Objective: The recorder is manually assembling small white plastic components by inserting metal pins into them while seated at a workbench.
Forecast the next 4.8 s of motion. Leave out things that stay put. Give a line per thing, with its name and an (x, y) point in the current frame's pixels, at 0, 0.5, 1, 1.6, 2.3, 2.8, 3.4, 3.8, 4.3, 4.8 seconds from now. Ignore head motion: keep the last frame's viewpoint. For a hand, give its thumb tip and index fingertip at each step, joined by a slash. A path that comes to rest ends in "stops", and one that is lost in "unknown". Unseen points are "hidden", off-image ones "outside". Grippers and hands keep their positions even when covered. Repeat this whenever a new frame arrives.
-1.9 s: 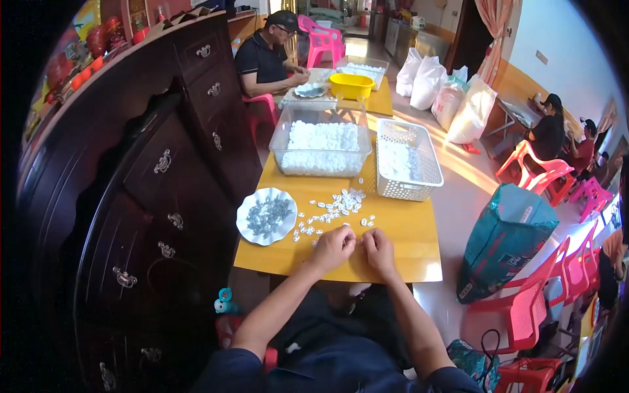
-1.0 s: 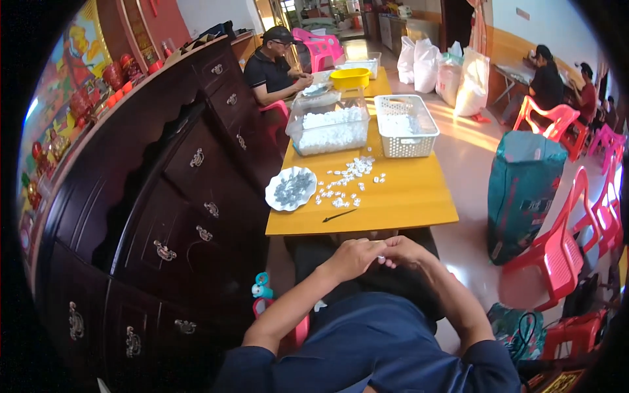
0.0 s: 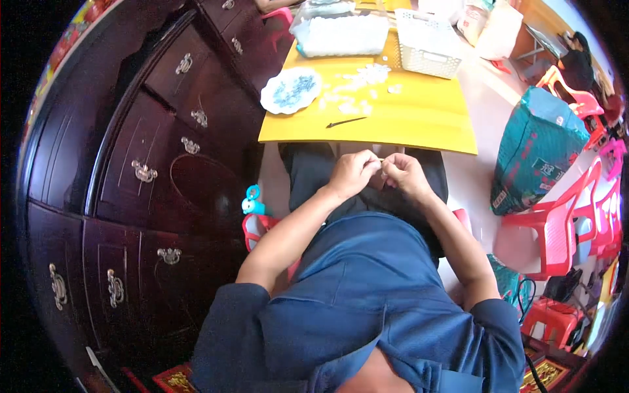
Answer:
small white plastic housing: (382, 162) (390, 162) hidden hidden (388, 162) (389, 167) (382, 171) (374, 173) (371, 175) (371, 169)
left hand: (377, 163)/(375, 163) (384, 161)/(381, 165) (381, 167)/(379, 169) (382, 170)/(382, 171) (379, 157)/(378, 158) (328, 200)/(323, 200) (332, 206)/(327, 206) (364, 166)/(363, 164) (368, 168)/(368, 168) (367, 164)/(366, 162)
right hand: (383, 163)/(383, 168) (388, 163)/(389, 168) (387, 119)/(390, 121) (393, 100)/(394, 105) (393, 153)/(388, 155) (392, 158)/(389, 160) (385, 165)/(380, 165) (380, 169)/(375, 169) (376, 173)/(376, 164) (374, 171)/(374, 171)

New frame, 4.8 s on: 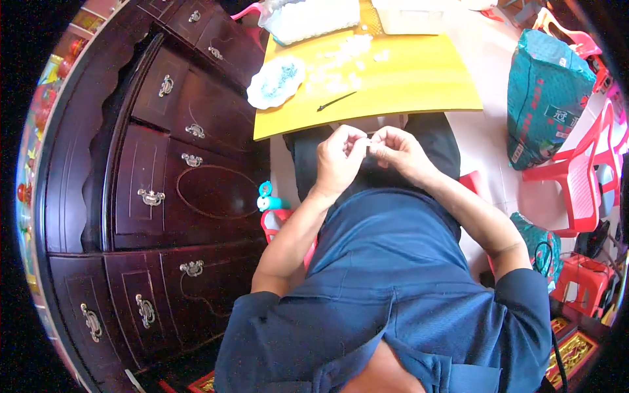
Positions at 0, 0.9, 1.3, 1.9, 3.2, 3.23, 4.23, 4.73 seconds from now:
small white plastic housing: (370, 145) (373, 146) (372, 145) (373, 145) (392, 132) (393, 130) (411, 88) (409, 86)
small white plastic cover: hidden hidden hidden hidden hidden hidden (376, 61) (390, 69)
left hand: (364, 141)/(363, 139) (365, 139)/(367, 142) (365, 140)/(366, 143) (366, 141)/(367, 144) (386, 128)/(387, 129) (387, 127)/(389, 127) (378, 64)/(376, 61) (391, 70)/(391, 68)
right hand: (373, 148)/(373, 147) (375, 144)/(376, 145) (377, 142)/(377, 144) (376, 145)/(377, 145) (396, 131)/(396, 131) (397, 129)/(398, 129) (415, 87)/(415, 87) (413, 86)/(412, 86)

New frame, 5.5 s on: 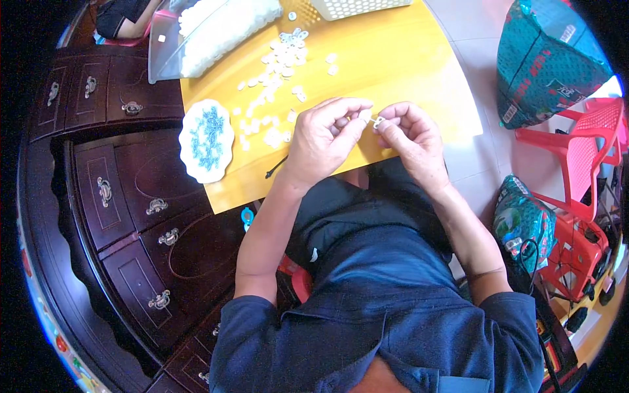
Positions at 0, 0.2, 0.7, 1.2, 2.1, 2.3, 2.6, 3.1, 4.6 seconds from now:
small white plastic housing: (378, 123) (377, 125) (378, 125) (376, 123) (386, 122) (388, 121) (392, 120) (385, 115) hidden
small white plastic cover: (366, 116) (365, 117) (367, 118) (373, 121) (383, 121) (385, 121) (390, 119) (382, 114) hidden
left hand: (364, 120)/(366, 108) (365, 121)/(367, 111) (364, 121)/(368, 112) (372, 124)/(377, 112) (389, 127)/(386, 108) (389, 125)/(387, 108) (390, 122)/(390, 107) (387, 122)/(387, 106) (290, 79)/(287, 79)
right hand: (381, 123)/(379, 119) (381, 124)/(379, 120) (380, 126)/(379, 121) (382, 124)/(377, 119) (397, 112)/(383, 118) (396, 113)/(384, 119) (396, 113)/(385, 120) (394, 110)/(383, 120) (389, 118)/(380, 127)

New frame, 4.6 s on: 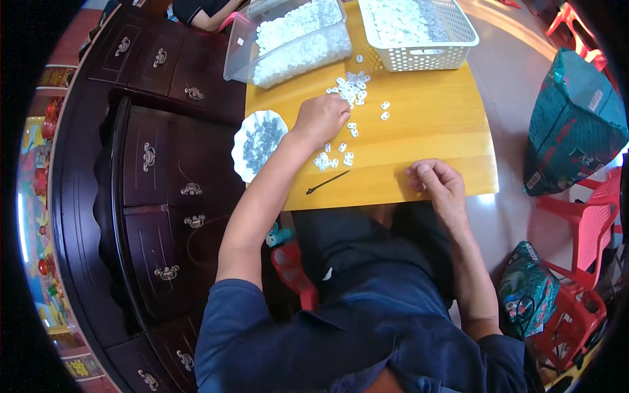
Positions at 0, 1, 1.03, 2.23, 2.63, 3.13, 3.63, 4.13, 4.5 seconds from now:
small metal pin: hidden hidden hidden (376, 164) (387, 159) (398, 165) (399, 169) (400, 170) (404, 166)
left hand: (346, 114)/(343, 114) (331, 185)/(329, 181) (332, 186)/(331, 183) (386, 169)/(389, 160) (393, 166)/(400, 154) (395, 168)/(401, 153) (395, 167)/(402, 154) (394, 169)/(400, 155) (346, 117)/(346, 108)
right hand: (422, 166)/(413, 172) (359, 127)/(361, 122) (357, 127)/(359, 122) (412, 169)/(408, 164) (413, 169)/(409, 158) (409, 170)/(412, 163) (408, 171)/(411, 166) (407, 172)/(412, 168) (411, 170)/(416, 168)

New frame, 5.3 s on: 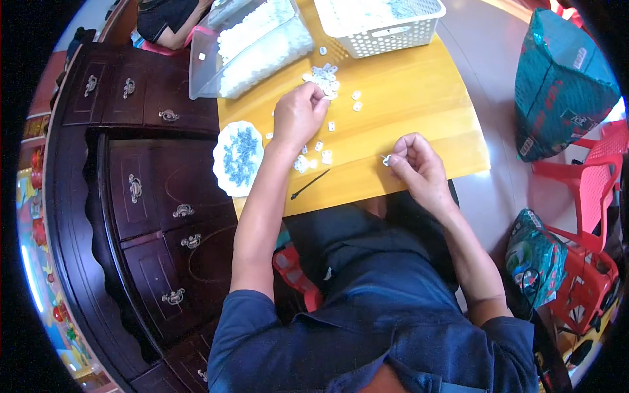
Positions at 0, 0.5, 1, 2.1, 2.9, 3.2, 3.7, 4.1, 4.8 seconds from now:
small white plastic cover: (325, 98) (370, 147) (377, 149) (378, 150) (385, 154) (386, 155) (389, 156) stops
left hand: (326, 102)/(320, 100) (369, 150)/(371, 142) (375, 153)/(377, 139) (376, 154)/(379, 142) (382, 158)/(387, 148) (385, 158)/(390, 148) (388, 158)/(395, 147) (395, 163)/(397, 140) (398, 162)/(399, 147)
right hand: (391, 159)/(395, 154) (390, 157)/(393, 151) (390, 158)/(394, 152) (391, 159)/(396, 152) (392, 157)/(395, 151) (391, 156)/(395, 150) (396, 152)/(391, 153) (400, 150)/(393, 153) (404, 149)/(392, 154)

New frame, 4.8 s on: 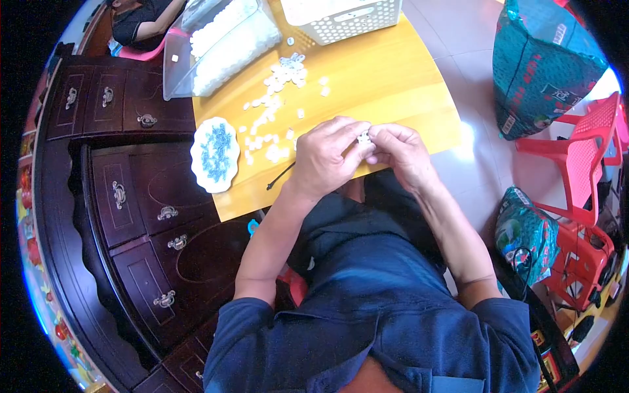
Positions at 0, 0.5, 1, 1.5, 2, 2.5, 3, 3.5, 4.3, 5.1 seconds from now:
small white plastic housing: (365, 140) (365, 139) (368, 133) (315, 32) hidden hidden hidden hidden hidden hidden
small white plastic cover: (363, 139) (363, 137) (366, 133) (314, 32) hidden hidden hidden hidden hidden hidden
small white plastic housing: hidden hidden hidden hidden (304, 113) (304, 113) (304, 113) (317, 124) (341, 145) hidden
left hand: (369, 143)/(368, 127) (368, 141)/(368, 126) (368, 139)/(370, 127) (312, 49)/(316, 29) (283, 104)/(281, 101) (288, 99)/(286, 101) (279, 143)/(276, 144) (295, 176)/(295, 170) (318, 164)/(320, 161) (336, 148)/(332, 135)
right hand: (375, 130)/(364, 136) (374, 130)/(365, 137) (377, 128)/(368, 137) (373, 130)/(363, 137) (372, 132)/(363, 138) (373, 134)/(364, 138) (343, 135)/(342, 132) (303, 120)/(308, 116) (342, 146)/(342, 140) (355, 137)/(351, 130)

